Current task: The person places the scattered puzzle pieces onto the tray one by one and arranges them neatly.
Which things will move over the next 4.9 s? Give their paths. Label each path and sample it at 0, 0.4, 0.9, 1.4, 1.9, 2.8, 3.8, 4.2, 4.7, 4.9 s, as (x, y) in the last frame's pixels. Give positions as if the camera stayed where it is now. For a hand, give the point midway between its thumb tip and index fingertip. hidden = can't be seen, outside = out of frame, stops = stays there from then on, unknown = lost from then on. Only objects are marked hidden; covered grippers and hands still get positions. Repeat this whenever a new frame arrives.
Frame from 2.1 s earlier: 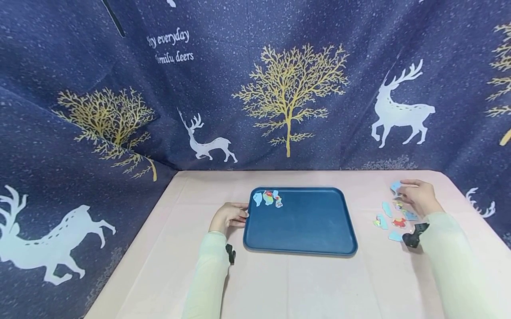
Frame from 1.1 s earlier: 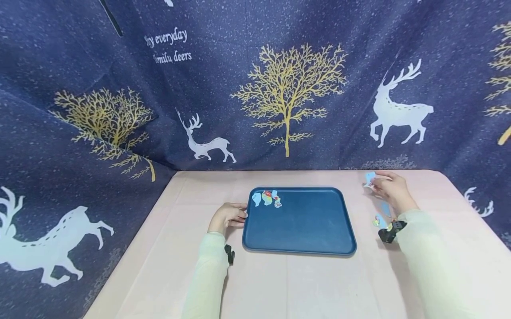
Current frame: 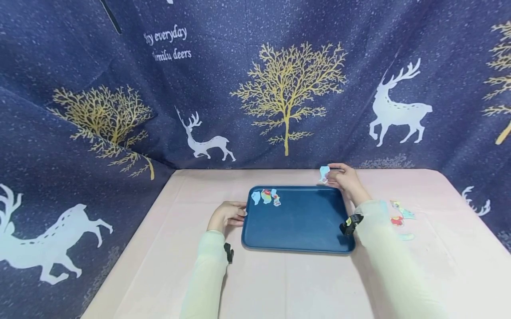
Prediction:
light blue puzzle piece with patterned tip: (324, 174) (308, 180) (293, 188) (285, 194) stops
right hand: (329, 171) (312, 176) (295, 185) (288, 191) (288, 194) (288, 196) (307, 181) (320, 179) (346, 180) (360, 182)

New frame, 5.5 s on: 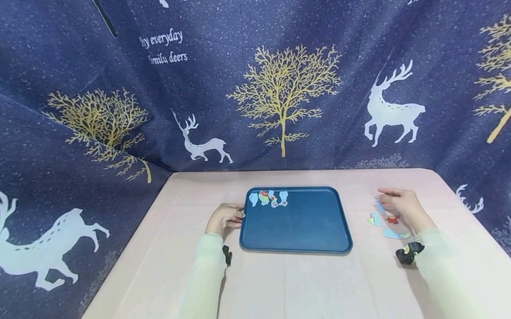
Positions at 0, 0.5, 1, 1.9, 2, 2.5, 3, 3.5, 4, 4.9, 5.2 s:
narrow light blue puzzle piece: (379, 207) (379, 205) (379, 204) (360, 195) (355, 194) (331, 188) (308, 191) (296, 195) stops
right hand: (379, 193) (381, 205) (381, 205) (362, 191) (357, 189) (330, 186) (310, 188) (296, 192) (293, 193) (294, 195) (293, 191)

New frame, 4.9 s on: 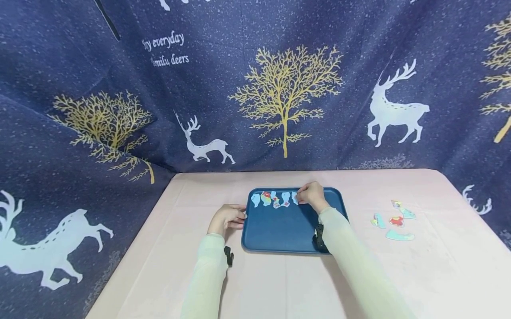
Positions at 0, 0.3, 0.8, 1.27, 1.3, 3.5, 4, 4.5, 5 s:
right hand: (296, 196) (296, 192) (315, 183) (343, 182) (345, 182) (408, 210) unknown

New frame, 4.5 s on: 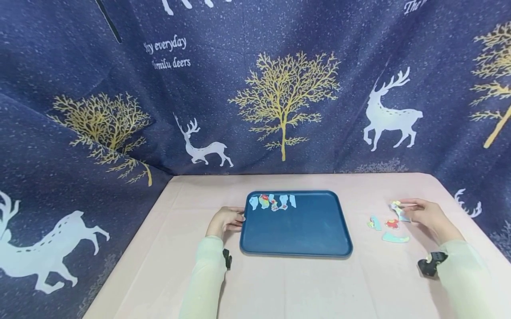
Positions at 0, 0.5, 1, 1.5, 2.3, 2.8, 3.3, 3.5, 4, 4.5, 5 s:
large blue and yellow puzzle piece: (399, 211) (396, 205) (378, 198) (357, 191) (325, 191) (310, 197) (304, 199) stops
right hand: (401, 210) (398, 202) (382, 194) (360, 187) (326, 188) (311, 193) (304, 196) (304, 197) (305, 198) stops

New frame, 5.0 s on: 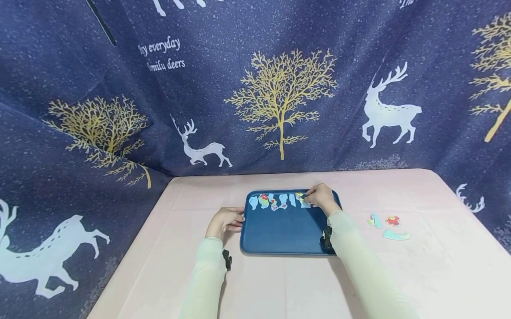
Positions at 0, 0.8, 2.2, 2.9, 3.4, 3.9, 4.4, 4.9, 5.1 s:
red patterned puzzle piece: (393, 221) (393, 221) (393, 221) (393, 221) (393, 221) (394, 222) (393, 219) (389, 214) (387, 210)
right hand: (304, 200) (306, 190) (375, 193) (394, 213) (394, 219) (396, 221) (395, 218) (392, 210) (388, 206)

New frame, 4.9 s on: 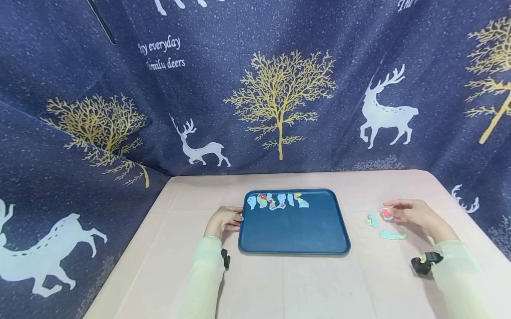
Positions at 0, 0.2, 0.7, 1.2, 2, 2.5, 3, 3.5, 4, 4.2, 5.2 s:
red patterned puzzle piece: (386, 214) (384, 210) (372, 202) (355, 193) (328, 188) (314, 191) (311, 195) stops
right hand: (389, 210) (385, 206) (373, 200) (358, 193) (328, 187) (316, 190) (314, 193) (313, 194) (312, 195) (313, 195) (326, 184)

